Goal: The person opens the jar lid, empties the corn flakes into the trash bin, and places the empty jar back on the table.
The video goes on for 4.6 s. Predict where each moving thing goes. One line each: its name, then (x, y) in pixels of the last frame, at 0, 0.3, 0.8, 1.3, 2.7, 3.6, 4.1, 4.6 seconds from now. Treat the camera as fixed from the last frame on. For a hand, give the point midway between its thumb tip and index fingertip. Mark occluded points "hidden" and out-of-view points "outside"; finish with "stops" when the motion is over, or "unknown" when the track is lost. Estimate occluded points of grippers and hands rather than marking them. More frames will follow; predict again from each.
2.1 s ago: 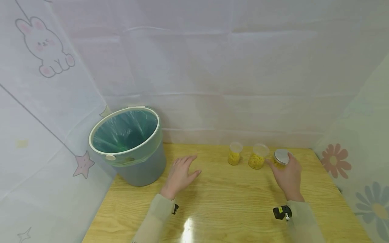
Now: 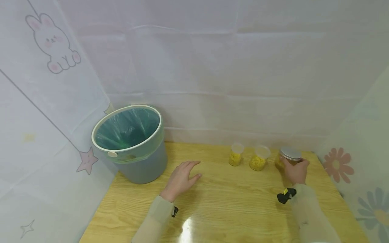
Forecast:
clear plastic jar: (287, 161) (289, 154) (288, 140) (276, 138) (223, 175) (213, 186) stops
silver jar lid: (291, 153) (292, 146) (291, 131) (280, 126) (221, 161) (211, 174) stops
left hand: (205, 169) (205, 167) (203, 165) (203, 162) (219, 162) (223, 178) (223, 177) (221, 175)
right hand: (297, 158) (298, 148) (295, 135) (284, 130) (224, 168) (211, 180) (209, 179) (209, 177)

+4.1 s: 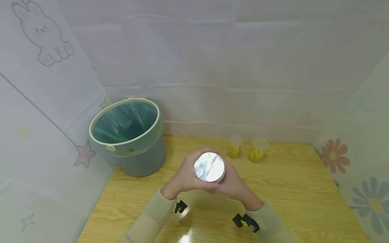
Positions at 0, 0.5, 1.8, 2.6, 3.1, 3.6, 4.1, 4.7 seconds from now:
clear plastic jar: (212, 179) (212, 178) (212, 174) (218, 170) (211, 173) (209, 171) (211, 169) (207, 168)
silver jar lid: (209, 167) (209, 167) (210, 163) (217, 158) (210, 162) (209, 157) stops
left hand: (222, 170) (221, 168) (219, 164) (216, 161) (219, 165) (216, 161) stops
right hand: (209, 172) (209, 171) (212, 167) (217, 163) (210, 169) (213, 163) (217, 161) (221, 157)

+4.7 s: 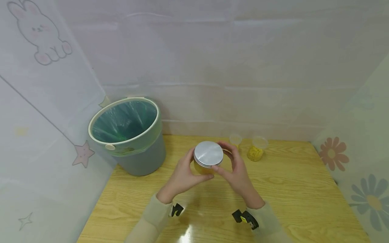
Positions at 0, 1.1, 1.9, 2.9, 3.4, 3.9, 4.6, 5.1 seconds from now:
silver jar lid: (208, 154) (213, 158) (216, 161) (218, 161) (212, 158) (215, 160) (213, 159) (219, 158)
left hand: (213, 162) (216, 165) (220, 167) (221, 168) (215, 165) (220, 167) (217, 167) (220, 169)
right hand: (220, 155) (219, 159) (215, 162) (216, 162) (224, 160) (217, 161) (222, 161) (220, 158)

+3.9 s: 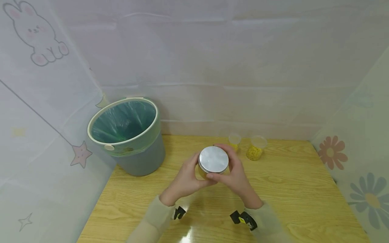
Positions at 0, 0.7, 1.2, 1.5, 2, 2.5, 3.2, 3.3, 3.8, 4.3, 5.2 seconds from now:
clear plastic jar: (210, 170) (209, 171) (211, 170) (210, 168) (205, 165) (193, 158) (170, 151) (168, 150) (148, 144) (124, 138) (109, 135)
silver jar lid: (214, 159) (211, 159) (218, 157) (225, 154) (232, 154) (235, 154) (231, 155) (231, 154) (229, 157) (230, 160) (229, 164)
left hand: (218, 167) (216, 166) (219, 169) (218, 168) (212, 165) (199, 160) (175, 153) (172, 152) (151, 143) (127, 137) (112, 133)
right hand: (216, 161) (221, 161) (219, 158) (225, 154) (232, 154) (237, 152) (234, 154) (234, 154) (232, 157) (232, 160) (231, 164)

